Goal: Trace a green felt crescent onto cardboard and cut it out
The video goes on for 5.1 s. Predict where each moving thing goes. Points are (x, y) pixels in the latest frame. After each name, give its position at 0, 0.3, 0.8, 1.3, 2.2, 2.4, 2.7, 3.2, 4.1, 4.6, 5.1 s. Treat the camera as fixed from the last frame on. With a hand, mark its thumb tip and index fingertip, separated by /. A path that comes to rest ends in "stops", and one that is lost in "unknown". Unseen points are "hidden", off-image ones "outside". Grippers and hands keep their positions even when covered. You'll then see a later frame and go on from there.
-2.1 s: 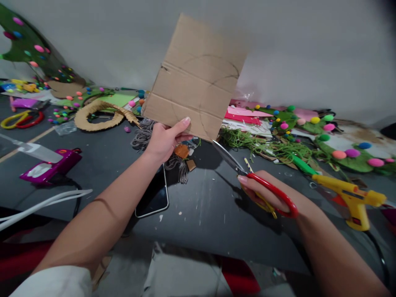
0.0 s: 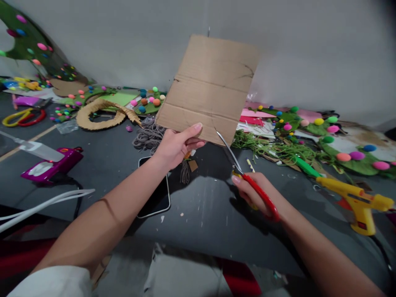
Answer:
brown cardboard sheet with traced crescent: (209, 87) (209, 93) (167, 77) (205, 71) (209, 80) (195, 74) (221, 96) (240, 90) (228, 90) (226, 131) (226, 118)
scissors with red and yellow handles: (242, 174) (241, 175) (241, 176) (245, 174) (246, 176) (251, 171) (255, 172) (248, 177) (246, 177) (316, 150) (322, 155)
left hand: (205, 126)/(201, 127) (205, 126)/(201, 127) (179, 108)/(175, 111) (199, 121)/(194, 122) (200, 123)/(196, 125) (192, 117)/(187, 119) (196, 120)/(189, 121) (201, 122)/(196, 118) (195, 116)/(188, 115) (187, 114)/(187, 120) (221, 140)/(222, 141)
right hand: (229, 175)/(247, 194) (226, 176)/(248, 193) (226, 178)/(251, 191) (233, 174)/(250, 196) (234, 177)/(256, 199) (239, 178)/(262, 190) (244, 183)/(263, 191) (235, 186)/(255, 197) (234, 185)/(253, 195) (268, 151)/(281, 159) (266, 153)/(283, 157)

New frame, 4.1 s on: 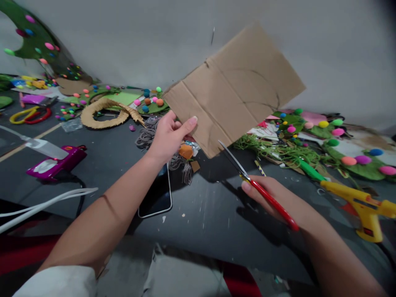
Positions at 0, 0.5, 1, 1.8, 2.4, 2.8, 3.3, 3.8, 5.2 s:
brown cardboard sheet with traced crescent: (233, 91) (230, 132) (231, 118) (210, 84) (216, 87) (215, 88) (217, 88) (216, 93) (216, 81)
scissors with red and yellow handles: (249, 179) (322, 153) (329, 158) (253, 172) stops
left hand: (199, 116)/(191, 115) (191, 114)/(190, 119) (225, 141)/(226, 142) (200, 117)/(201, 116) (208, 123)/(208, 121) (209, 123)/(209, 120) (211, 124)/(210, 122) (211, 125)/(212, 127) (208, 124)/(206, 121)
right hand: (237, 187)/(256, 197) (273, 153)/(285, 161) (271, 154)/(288, 159) (240, 177)/(251, 193) (240, 175)/(252, 192) (241, 175)/(252, 193) (240, 175)/(251, 192) (239, 173)/(254, 189) (241, 176)/(259, 194)

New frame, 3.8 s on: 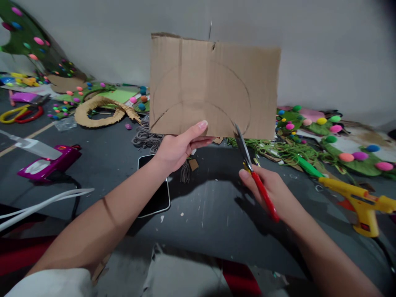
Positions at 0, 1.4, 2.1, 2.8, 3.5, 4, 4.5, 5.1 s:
brown cardboard sheet with traced crescent: (213, 89) (214, 77) (202, 76) (206, 77) (179, 81) (192, 88) (188, 95) (229, 91)
scissors with red and yellow handles: (252, 170) (253, 171) (252, 171) (252, 171) (246, 174) (245, 172) (260, 163) (279, 152)
left hand: (209, 122)/(210, 125) (206, 121)/(204, 119) (200, 117)/(197, 114) (205, 123)/(203, 121) (202, 120)/(198, 121) (209, 122)/(207, 126) (214, 141)/(222, 144) (203, 136)/(207, 118)
right hand: (238, 171)/(253, 187) (239, 175)/(258, 192) (245, 176)/(258, 197) (242, 173)/(258, 196) (235, 177)/(251, 198) (238, 177)/(243, 195) unknown

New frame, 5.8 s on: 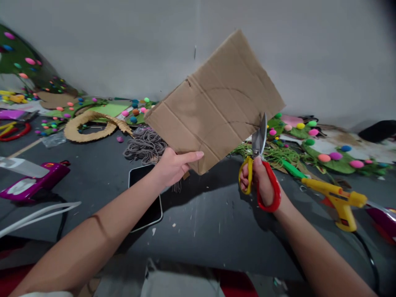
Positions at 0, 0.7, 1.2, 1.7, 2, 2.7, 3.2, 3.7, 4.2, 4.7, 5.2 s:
brown cardboard sheet with traced crescent: (216, 106) (220, 116) (222, 115) (213, 116) (212, 115) (198, 106) (196, 107) (195, 107) (207, 122) stops
scissors with red and yellow handles: (259, 157) (263, 157) (266, 158) (259, 157) (259, 157) (254, 159) (253, 162) (248, 164) (250, 159) (252, 159) (255, 160)
left hand: (206, 154)/(201, 137) (213, 161)/(211, 145) (213, 160)/(211, 146) (201, 150)/(198, 136) (204, 149)/(201, 138) (192, 144)/(187, 127) (188, 145)/(184, 131) (186, 143)/(181, 130) (193, 153)/(192, 138) (195, 154)/(194, 141) (196, 154)/(195, 139)
right hand: (254, 156)/(246, 176) (252, 155)/(248, 177) (254, 155)/(261, 181) (253, 153)/(249, 176) (252, 155)/(247, 178) (249, 158)/(247, 180) (254, 157)/(250, 185) (248, 159)/(247, 187) (249, 156)/(242, 180) (244, 160)/(245, 181) (245, 158)/(254, 184)

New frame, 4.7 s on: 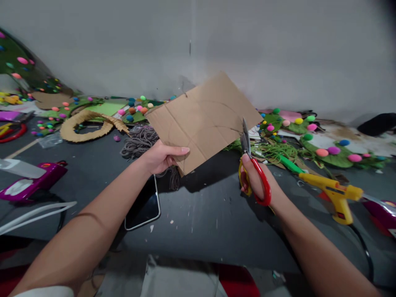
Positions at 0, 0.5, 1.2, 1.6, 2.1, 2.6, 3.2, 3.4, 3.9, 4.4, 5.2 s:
brown cardboard sheet with traced crescent: (204, 120) (205, 119) (199, 117) (200, 117) (158, 126) (161, 127) (165, 128) (164, 128) (133, 116) (155, 109) (163, 116)
scissors with red and yellow handles: (248, 155) (251, 156) (245, 156) (246, 156) (226, 170) (223, 169) (226, 170) (225, 169) (219, 174) (225, 170) (222, 170)
left hand: (191, 152)/(190, 138) (191, 151)/(191, 136) (181, 150)/(181, 137) (183, 143)/(182, 133) (213, 160)/(210, 145) unknown
right hand: (241, 156)/(242, 178) (241, 154)/(250, 179) (238, 157)/(239, 178) (238, 155)/(244, 181) (217, 170)/(221, 192) (212, 171)/(218, 191) (215, 171)/(228, 192) (215, 169)/(225, 190) (214, 172)/(218, 199) (226, 168)/(224, 195) (219, 170)/(224, 198)

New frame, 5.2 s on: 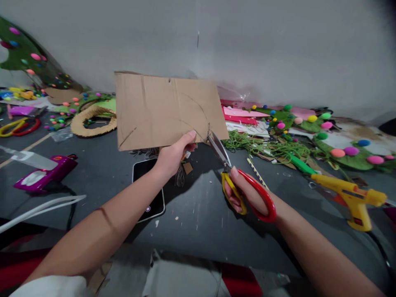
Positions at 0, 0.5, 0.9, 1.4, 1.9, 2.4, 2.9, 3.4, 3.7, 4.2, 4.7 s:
brown cardboard sheet with traced crescent: (170, 111) (170, 97) (178, 109) (188, 112) (190, 111) (170, 100) (202, 117) (170, 95) (166, 95) (174, 114) (173, 118)
scissors with red and yellow handles: (230, 168) (251, 167) (249, 176) (243, 178) (243, 180) (250, 169) (276, 150) (263, 153) (238, 168) (232, 168) (231, 168)
small cardboard scrap: hidden hidden hidden hidden hidden hidden (234, 166) (237, 153) stops
left hand: (195, 131)/(193, 138) (176, 128)/(173, 131) (175, 136)/(168, 138) (184, 143)/(180, 138) (183, 144)/(183, 135) (179, 133)/(173, 131) (216, 151)/(211, 152) (193, 125)/(188, 125) (193, 125)/(189, 123) (215, 144)/(214, 160) (216, 145)/(216, 162)
right hand: (227, 168)/(230, 197) (249, 170)/(245, 186) (255, 189)/(250, 195) (232, 189)/(255, 194) (231, 188)/(259, 195) (238, 181)/(261, 187) (233, 163)/(254, 168) (238, 161)/(249, 163) (225, 173)/(241, 189) (220, 172)/(226, 188) (216, 170)/(230, 190)

